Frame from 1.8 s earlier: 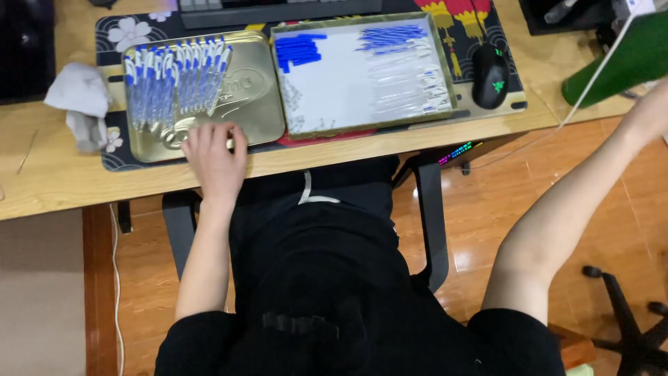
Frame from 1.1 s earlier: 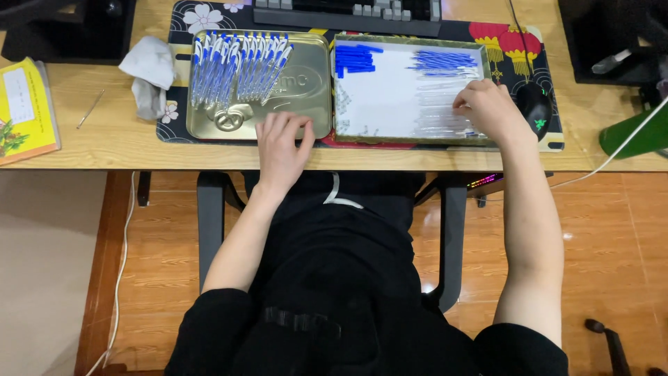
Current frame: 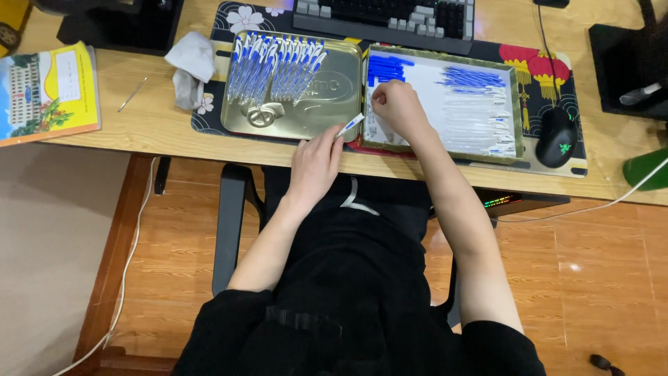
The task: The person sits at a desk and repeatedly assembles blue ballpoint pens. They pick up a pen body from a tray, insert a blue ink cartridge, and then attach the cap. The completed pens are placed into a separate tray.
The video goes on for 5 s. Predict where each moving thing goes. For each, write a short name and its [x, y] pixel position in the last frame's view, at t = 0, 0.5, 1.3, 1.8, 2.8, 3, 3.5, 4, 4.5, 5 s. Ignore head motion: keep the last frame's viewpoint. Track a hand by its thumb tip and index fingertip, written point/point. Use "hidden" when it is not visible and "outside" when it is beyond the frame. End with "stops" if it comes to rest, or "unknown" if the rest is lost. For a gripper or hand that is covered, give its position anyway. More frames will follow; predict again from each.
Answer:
clear pen body with white clip: [349, 126] [352, 136] [362, 140] [357, 133] [355, 137] [349, 146] [354, 167] [352, 163] [346, 148] [348, 143]
thin blue ink cartridge: hidden hidden hidden hidden [477, 74] [464, 59] [413, 155] [408, 151] [407, 133] [398, 127]
left hand: [342, 141]/[344, 129] [349, 146]/[349, 136] [356, 151]/[357, 139] [353, 147]/[356, 132] [350, 145]/[355, 133] [359, 151]/[354, 143] [374, 170]/[355, 171] [372, 165]/[356, 169] [368, 148]/[351, 153] [365, 146]/[349, 147]
right hand: [374, 105]/[373, 99] [393, 101]/[388, 93] [376, 132]/[377, 125] [464, 81]/[472, 99] [480, 71]/[482, 70] [461, 82]/[456, 73] [406, 156]/[399, 153] [407, 153]/[402, 150] [408, 135]/[401, 131] [401, 129]/[394, 124]

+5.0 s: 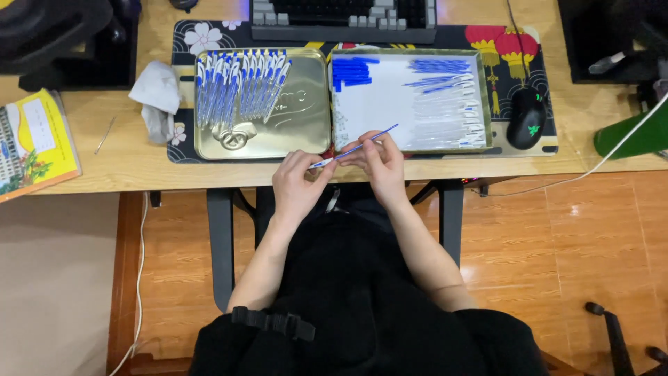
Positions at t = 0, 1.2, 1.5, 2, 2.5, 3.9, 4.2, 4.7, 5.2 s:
clear pen body with white clip: [320, 164] [326, 178] [328, 178] [330, 192] [343, 198] [338, 202] [346, 209] [350, 216] [334, 192]
blue pen cap: hidden hidden hidden [371, 171] [373, 193] [367, 205] [367, 213] [368, 222] [346, 188]
left hand: [337, 165]/[323, 167] [344, 176]/[339, 184] [345, 175]/[340, 184] [348, 187]/[340, 194] [361, 200]/[351, 202] [359, 210]/[354, 204] [365, 220]/[362, 213] [368, 231]/[365, 219] [339, 209]/[341, 190]
right hand: [369, 143]/[363, 139] [379, 84]/[372, 81] [384, 78]/[375, 80] [366, 175]/[360, 167] [365, 198]/[363, 195] [378, 202]/[373, 202] [371, 214]/[367, 214] [367, 221]/[362, 215] [388, 207]/[377, 214]

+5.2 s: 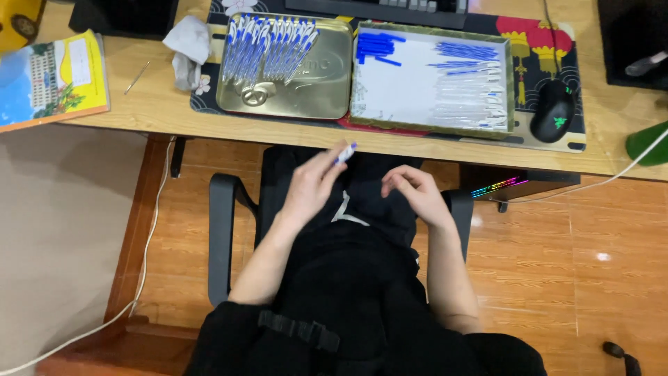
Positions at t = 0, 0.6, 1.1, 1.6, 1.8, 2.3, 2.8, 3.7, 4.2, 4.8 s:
clear pen body with white clip: [341, 158] [326, 54] stops
left hand: [343, 166]/[347, 146] [305, 68]/[301, 62] [241, 221]/[211, 195] [236, 211]/[214, 187] [235, 215]/[211, 192] [240, 222]/[209, 200] [237, 216]/[213, 192] [360, 108]/[368, 101] [339, 114]/[341, 104] [328, 128]/[341, 122]
right hand: [394, 175]/[381, 181] [422, 180]/[415, 183] [442, 227]/[467, 211] [438, 243]/[465, 231] [439, 236]/[466, 223] [442, 226]/[465, 211] [443, 235]/[469, 220] [457, 81]/[456, 80] [445, 80]/[449, 87] [365, 78]/[361, 65]

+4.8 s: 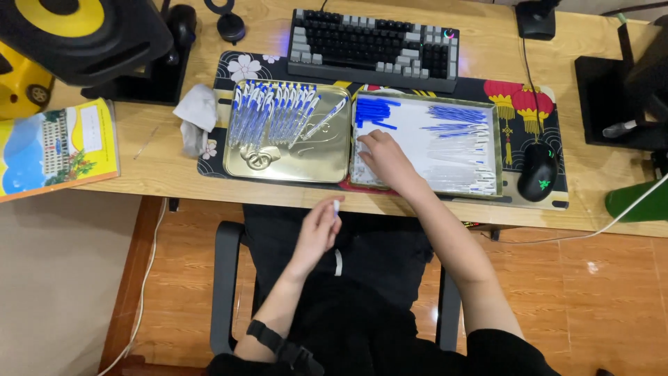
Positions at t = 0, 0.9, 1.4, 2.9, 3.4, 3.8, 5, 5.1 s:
clear pen body with white clip: [335, 210] [377, 219] [354, 201] [358, 222] [367, 220] [371, 218] [350, 227] [351, 227]
thin blue ink cartridge: hidden hidden hidden hidden [435, 178] [412, 199] [411, 217] [409, 215]
left hand: [329, 205]/[340, 197] [378, 220]/[388, 213] [363, 202]/[369, 196] [373, 220]/[376, 213] [383, 218]/[385, 213] [384, 217]/[385, 213] [372, 226]/[374, 217] [371, 225]/[373, 220]
right hand: [362, 152]/[358, 139] [367, 159]/[366, 157] [376, 182]/[375, 179] [471, 125]/[468, 126] [432, 178]/[441, 170] [405, 203]/[413, 194] [413, 217]/[401, 215] [414, 215]/[401, 215]

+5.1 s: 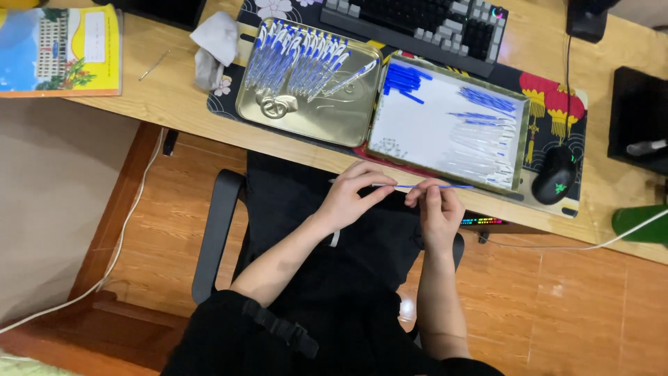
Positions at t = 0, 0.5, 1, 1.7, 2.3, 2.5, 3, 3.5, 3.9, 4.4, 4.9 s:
clear pen body with white clip: [371, 186] [364, 177] [359, 183] [358, 181] [359, 183] [360, 185] [369, 184] [362, 182] [358, 186] [360, 187] [312, 70]
blue pen cap: hidden [423, 97] [410, 102] [388, 172] [382, 177] [385, 178] [384, 178] [366, 151] hidden hidden hidden
left hand: [392, 188]/[395, 182] [381, 182]/[382, 172] [377, 183]/[373, 178] [376, 180]/[374, 171] [373, 182]/[373, 175] [374, 183]/[375, 176] [381, 186]/[386, 173] [362, 161]/[371, 152] [355, 167]/[354, 147] [360, 179]/[356, 148] [316, 77]/[314, 57]
right hand: [435, 187]/[421, 186] [407, 175]/[409, 156] [432, 115]/[421, 108] [386, 173]/[386, 169] [392, 177]/[389, 169] [393, 178]/[391, 173] [386, 180]/[386, 173] [377, 198]/[369, 194] [358, 204]/[353, 200] [363, 206]/[357, 201] [396, 198]/[387, 192]

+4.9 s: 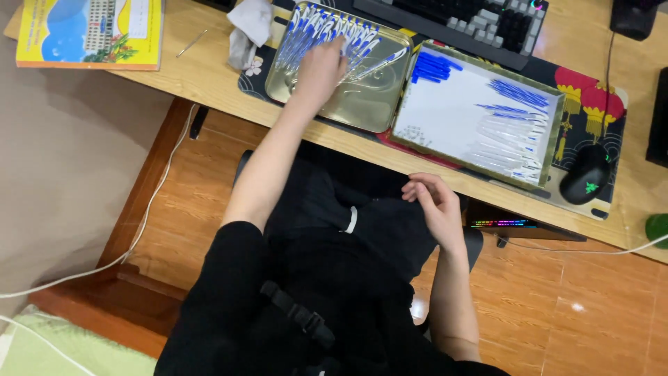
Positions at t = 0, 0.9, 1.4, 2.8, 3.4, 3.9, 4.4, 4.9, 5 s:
clear pen body with white clip: [340, 54] [361, 64] stops
clear pen body with white clip: hidden [513, 138] [341, 167] [396, 184] [396, 180] [413, 155] [404, 147] [401, 150] [395, 149]
left hand: [344, 60]/[344, 40] [403, 145]/[412, 148] [355, 155]/[369, 164] [408, 192]/[411, 185] [409, 186]/[412, 176] [416, 162]/[420, 152] [402, 158]/[408, 142] [399, 157]/[406, 145] [394, 157]/[401, 144]
right hand: [418, 183]/[409, 177] [498, 142]/[503, 135] [421, 131]/[419, 123] [412, 185]/[410, 181] [411, 180]/[411, 175] [422, 159]/[428, 144] [513, 116]/[514, 115] [507, 108]/[505, 108] [508, 108]/[505, 106]

